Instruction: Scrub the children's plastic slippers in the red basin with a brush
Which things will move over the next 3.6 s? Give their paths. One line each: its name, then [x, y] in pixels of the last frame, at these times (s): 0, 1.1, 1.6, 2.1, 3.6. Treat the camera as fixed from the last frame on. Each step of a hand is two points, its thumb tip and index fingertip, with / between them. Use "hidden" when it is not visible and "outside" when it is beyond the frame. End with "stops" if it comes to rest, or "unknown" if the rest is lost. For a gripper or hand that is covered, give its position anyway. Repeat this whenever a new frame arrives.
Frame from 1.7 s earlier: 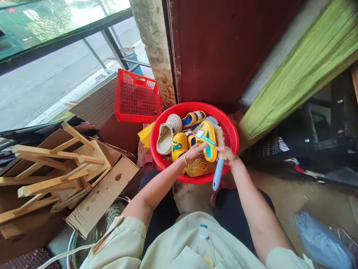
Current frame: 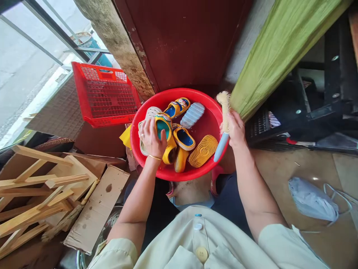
scrub brush with blue handle: [224, 127] [213, 132] [213, 131] [195, 132] [209, 125]
yellow slipper with teal insole: [203, 151] [195, 135] [191, 134] [182, 133] [173, 130]
left hand: [168, 134]/[160, 121] [194, 137]/[188, 127] [181, 130]/[185, 130] [180, 129]/[191, 131] [164, 125]/[174, 126]
right hand: [229, 113]/[226, 111] [207, 126]/[208, 116] [208, 124]/[211, 114] [192, 135]/[193, 121] [204, 124]/[205, 114]

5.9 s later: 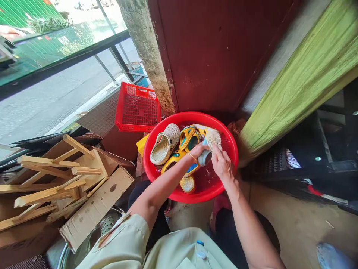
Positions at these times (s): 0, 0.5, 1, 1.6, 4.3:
scrub brush with blue handle: [219, 151] [204, 152] [194, 163] [196, 170] [200, 171]
light blue child's slipper: [205, 153] [184, 154] [180, 150] [176, 141] hidden
left hand: [208, 149]/[211, 146] [184, 145]/[192, 149] [184, 143]/[193, 145] [176, 137]/[186, 139] unknown
right hand: [217, 152]/[216, 144] [203, 155]/[201, 148] [195, 162]/[193, 150] [196, 167]/[192, 156] [193, 157]/[189, 152]

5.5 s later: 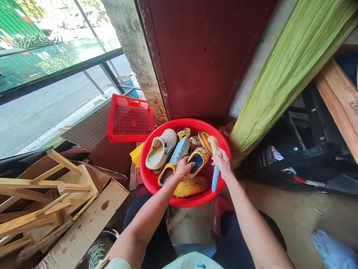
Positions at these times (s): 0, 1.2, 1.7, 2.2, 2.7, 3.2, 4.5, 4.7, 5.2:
scrub brush with blue handle: [216, 163] [211, 161] [201, 169] [193, 170] [194, 176] [234, 166] [203, 166] [194, 163] [205, 158]
yellow sandal with blue insole: [197, 161] [181, 154] [176, 152] [179, 147] [181, 148] [177, 155] hidden hidden hidden
yellow sandal with blue insole: [205, 141] [205, 141] [205, 141] [205, 141] [205, 141] [205, 141] [182, 158] [181, 169] [178, 158]
left hand: [195, 163]/[192, 159] [179, 160]/[176, 149] [176, 153]/[177, 152] [172, 149]/[173, 146] [177, 153]/[175, 148] [192, 159]/[194, 151] [172, 143]/[177, 145] [178, 146]/[181, 152] [172, 147]/[174, 155]
right hand: [214, 154]/[215, 149] [207, 156]/[207, 147] [198, 170]/[196, 157] [193, 174]/[190, 160] [189, 168]/[186, 156] [232, 154]/[231, 147] [202, 161]/[201, 150] [194, 165]/[190, 155] [200, 159]/[196, 151]

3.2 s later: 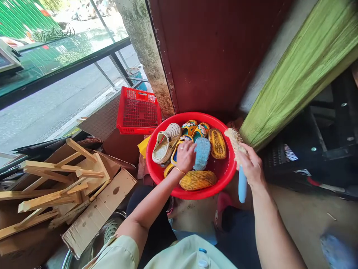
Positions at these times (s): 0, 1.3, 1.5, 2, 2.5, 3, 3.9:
scrub brush with blue handle: [240, 163] [208, 161] [199, 157] [210, 153] [204, 160] [205, 157] [204, 172]
yellow sandal with blue insole: [217, 143] [187, 151] [185, 163] [182, 152] [183, 147] [183, 142] [178, 135]
left hand: [197, 154]/[199, 146] [177, 137]/[182, 138] [183, 139]/[186, 146] [177, 141]/[179, 149] unknown
right hand: [239, 151]/[239, 143] [207, 156]/[206, 144] [198, 159]/[195, 149] [205, 154]/[202, 145] [197, 160]/[203, 146] [200, 151]/[206, 144] [199, 161]/[197, 153]

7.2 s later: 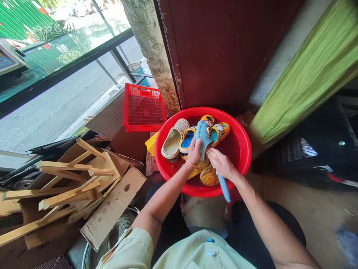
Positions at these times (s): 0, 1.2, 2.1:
scrub brush with blue handle: [219, 173] [236, 158] [239, 158]
light blue child's slipper: [203, 139] hidden [214, 152]
yellow clog with bumpy sole: [210, 175] [210, 175] [222, 169]
right hand: [211, 157]/[208, 150] [233, 146]/[235, 139] [235, 147]/[236, 140]

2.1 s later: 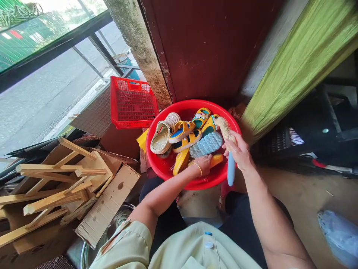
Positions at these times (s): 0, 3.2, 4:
scrub brush with blue handle: [229, 149] [207, 161] [208, 154]
yellow clog with bumpy sole: [213, 161] [182, 135] [189, 135]
left hand: [214, 161]/[212, 158] [170, 124]/[183, 124] [190, 128]/[196, 129]
right hand: [225, 138]/[227, 131] [197, 152]/[191, 143] [200, 145]/[197, 138]

